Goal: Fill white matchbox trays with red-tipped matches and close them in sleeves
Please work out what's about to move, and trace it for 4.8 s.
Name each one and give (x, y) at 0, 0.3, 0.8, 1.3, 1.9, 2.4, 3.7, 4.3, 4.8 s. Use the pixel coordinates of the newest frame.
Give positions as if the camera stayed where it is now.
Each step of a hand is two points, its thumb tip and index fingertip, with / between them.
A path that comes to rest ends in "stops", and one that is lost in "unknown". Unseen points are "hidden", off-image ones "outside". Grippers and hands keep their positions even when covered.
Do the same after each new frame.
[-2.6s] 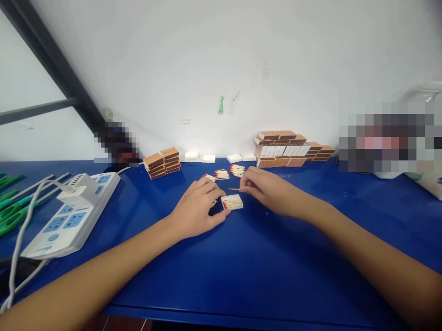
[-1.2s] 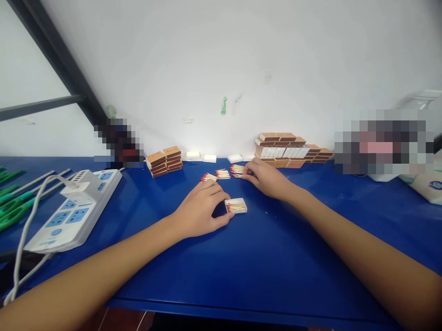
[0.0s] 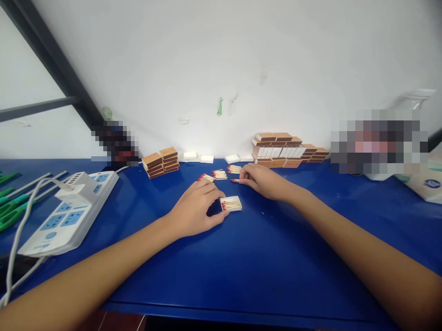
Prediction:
small bunch of red-tipped matches: (236, 180) (237, 180) (239, 182) (229, 198) (230, 200) (230, 201) hidden hidden hidden
right hand: (240, 180)/(244, 182) (240, 180)/(244, 183) (242, 181)/(248, 186) (233, 199)/(236, 200) (237, 199)/(243, 203) (232, 201)/(238, 205) (235, 184)/(237, 184) (224, 179)/(225, 181) (226, 182)/(229, 183)

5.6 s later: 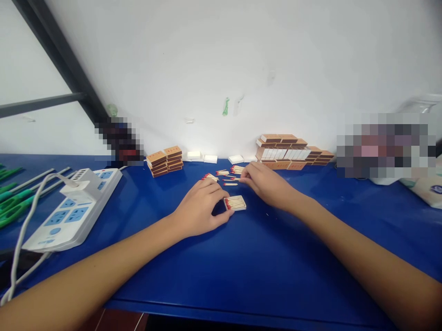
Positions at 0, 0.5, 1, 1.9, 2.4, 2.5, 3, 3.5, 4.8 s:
small bunch of red-tipped matches: (237, 178) (233, 196) (233, 200) (235, 201) (235, 202) (236, 202) (236, 202) hidden hidden
right hand: (242, 179)/(244, 182) (240, 193)/(242, 199) (240, 198)/(244, 202) (239, 196)/(243, 200) (237, 197)/(246, 201) (237, 196)/(245, 201) (237, 197)/(243, 200) (231, 183)/(229, 179) (239, 186)/(244, 189)

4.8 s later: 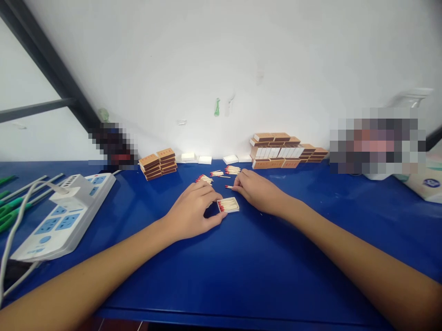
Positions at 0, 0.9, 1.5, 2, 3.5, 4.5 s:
white matchbox tray with matches: (229, 205) (226, 200) (228, 202) (227, 204) (228, 198) (216, 181)
brown matchbox sleeve: (307, 146) (307, 146) (307, 146) (307, 146) (331, 122) (232, 174)
few red-tipped matches: (231, 188) (231, 187) (227, 199) (224, 202) hidden hidden
left hand: (226, 213)/(224, 202) (224, 207)/(222, 196) (224, 210)/(226, 189) (224, 210)/(227, 191) (225, 205)/(225, 193) (216, 190)/(214, 180)
right hand: (233, 186)/(237, 190) (236, 185)/(241, 190) (231, 197)/(233, 201) (230, 199)/(228, 202) (334, 126)/(333, 128) (237, 167)/(240, 177)

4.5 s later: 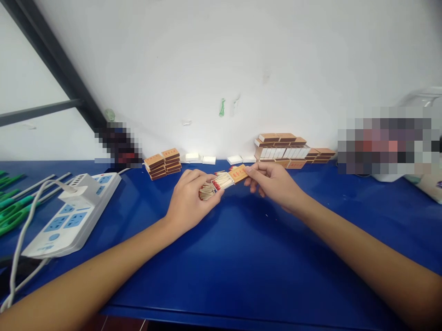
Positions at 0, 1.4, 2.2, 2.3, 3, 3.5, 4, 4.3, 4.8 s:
brown matchbox sleeve: (239, 174) (224, 183) (168, 150) stops
white matchbox tray: (235, 160) (235, 160) (235, 160) (235, 160) (232, 159) (233, 158) (229, 207) (231, 208) (234, 209)
left hand: (222, 190)/(220, 180) (223, 194)/(224, 177) (172, 156)/(170, 147) (177, 157)/(173, 145) (215, 191)/(215, 188) (215, 192)/(215, 188) (230, 219)/(226, 199) (232, 222)/(228, 208) (236, 229)/(240, 209)
right hand: (243, 167)/(246, 177) (241, 176)/(241, 181) (246, 173)/(251, 185) (246, 173)/(251, 185) (237, 161)/(237, 162) (240, 160)/(240, 163) (233, 198)/(240, 200) (243, 174)/(244, 171) (239, 172)/(238, 171)

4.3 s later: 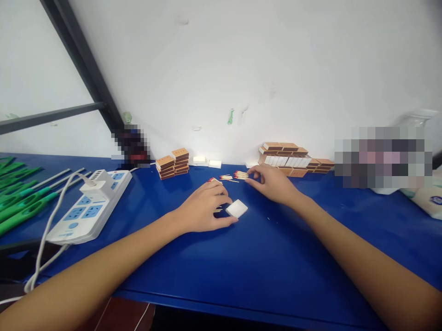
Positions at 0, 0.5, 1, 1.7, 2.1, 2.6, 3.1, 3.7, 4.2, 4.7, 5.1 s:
bunch of red-tipped matches: (242, 176) (242, 177) (244, 182) (246, 185) (245, 187) (247, 187) (247, 188) (249, 188) (242, 192) (235, 205) (236, 206)
left hand: (237, 221)/(234, 208) (241, 228)/(245, 210) (242, 226)/(236, 219) (240, 220)/(237, 215) (239, 219)/(237, 215) (239, 219)/(235, 214) (239, 217)/(236, 212) (238, 215)/(236, 209) (234, 211)/(239, 189) stops
right hand: (248, 179)/(249, 176) (244, 177)/(243, 176) (245, 181)/(248, 181) (249, 186)/(253, 186) (248, 186)/(253, 189) (250, 187)/(255, 189) (251, 188)/(255, 189) (254, 186)/(257, 188) (248, 191)/(250, 195) (247, 203)/(243, 205) (244, 204)/(245, 207)

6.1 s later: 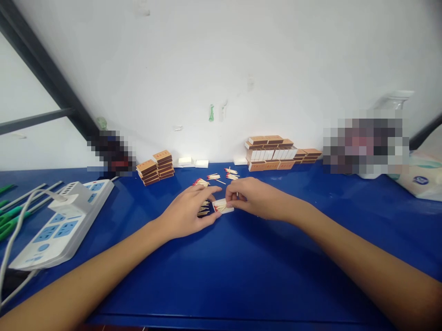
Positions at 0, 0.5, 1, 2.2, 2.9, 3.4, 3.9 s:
couple of red-tipped matches: hidden hidden hidden hidden (237, 188) (237, 188) (222, 205)
right hand: (231, 203)/(231, 206) (231, 204)/(235, 205) (228, 200)/(234, 203) (226, 207)/(225, 209) (244, 187)/(245, 187) (239, 187)/(244, 191) (223, 205)/(225, 206)

